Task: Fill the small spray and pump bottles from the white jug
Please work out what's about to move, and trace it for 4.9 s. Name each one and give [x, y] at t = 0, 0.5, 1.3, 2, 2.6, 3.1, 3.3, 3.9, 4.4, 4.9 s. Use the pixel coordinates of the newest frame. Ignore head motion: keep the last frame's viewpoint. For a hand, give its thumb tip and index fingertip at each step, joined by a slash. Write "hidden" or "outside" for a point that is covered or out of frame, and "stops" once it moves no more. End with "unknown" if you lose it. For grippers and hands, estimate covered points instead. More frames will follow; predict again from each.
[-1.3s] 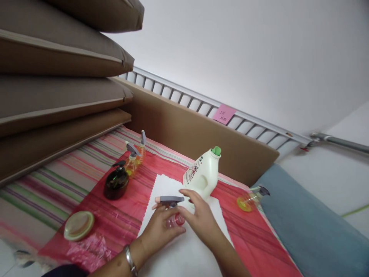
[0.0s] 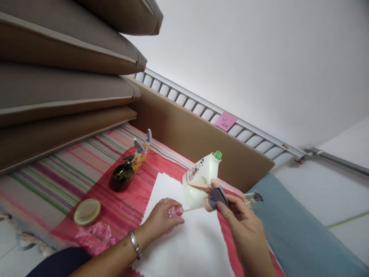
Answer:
clear pink spray bottle: [173, 212] [172, 213] [172, 212] [172, 212] [171, 212] [169, 222] [169, 221] [168, 223] [170, 217] [165, 225]
grey and pink trigger spray head: [216, 196] [186, 199] [183, 200] [182, 199] stops
left hand: [183, 221]/[183, 207] [185, 221]/[183, 207] [185, 216]/[181, 204] [184, 217]/[181, 202] [184, 215]/[182, 202] [183, 212]/[187, 205] [182, 213]/[183, 203] [183, 216]/[184, 205] [184, 220]/[182, 201] [182, 214]/[185, 206]
right hand: [214, 200]/[213, 196] [188, 203]/[187, 203] [183, 206]/[184, 208] stops

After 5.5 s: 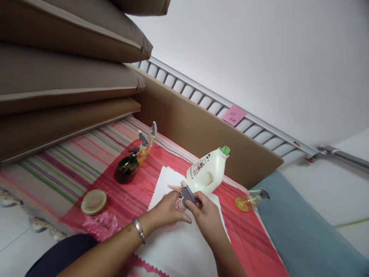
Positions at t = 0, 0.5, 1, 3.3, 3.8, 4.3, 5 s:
clear pink spray bottle: [176, 211] [176, 211] [172, 220] [252, 215] stops
grey and pink trigger spray head: [187, 195] [188, 196] [187, 195] [272, 209] stops
round dark green bottle: [126, 170] [126, 170] [126, 170] [126, 170] [126, 170] [149, 180] [178, 210]
black pump head with tube: [134, 152] [134, 152] [134, 152] [134, 152] [134, 152] [164, 167] [187, 196]
left hand: [191, 216]/[191, 199] [191, 216]/[190, 198] [189, 215]/[194, 206] [188, 215]/[188, 203] [191, 224]/[188, 205] [197, 234]/[195, 215] [185, 213]/[186, 199]

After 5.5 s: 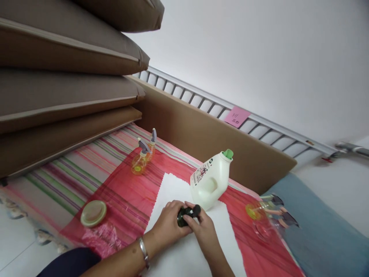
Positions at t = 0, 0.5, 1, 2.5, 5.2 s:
round dark green bottle: [182, 219] [183, 217] [183, 217] [183, 249] [188, 235]
black pump head with tube: [193, 211] [195, 210] [195, 210] [163, 207] [163, 207]
left hand: [188, 226]/[190, 208] [188, 226]/[190, 207] [188, 226]/[190, 208] [200, 264]/[202, 245] [190, 264]/[193, 220]
right hand: [185, 215]/[185, 204] [187, 213]/[192, 201] [186, 214]/[191, 197] [185, 214]/[184, 209] unknown

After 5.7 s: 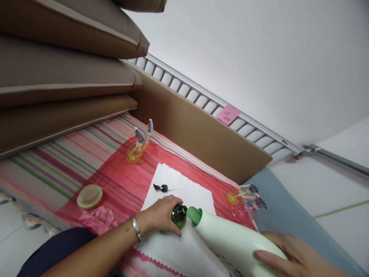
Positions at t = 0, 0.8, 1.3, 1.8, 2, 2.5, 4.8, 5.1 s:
white jug with green spout: hidden [239, 243] [240, 243] [240, 243] [240, 242] [240, 241] hidden [208, 173]

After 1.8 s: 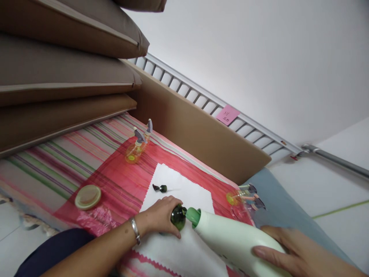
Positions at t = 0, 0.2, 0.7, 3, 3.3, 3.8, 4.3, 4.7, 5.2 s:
white jug with green spout: [239, 244] [239, 243] [239, 242] hidden [207, 174] stops
black pump head with tube: [160, 188] [160, 188] [160, 188] [160, 188] [160, 188] [160, 188] [174, 176] [232, 206] [189, 208]

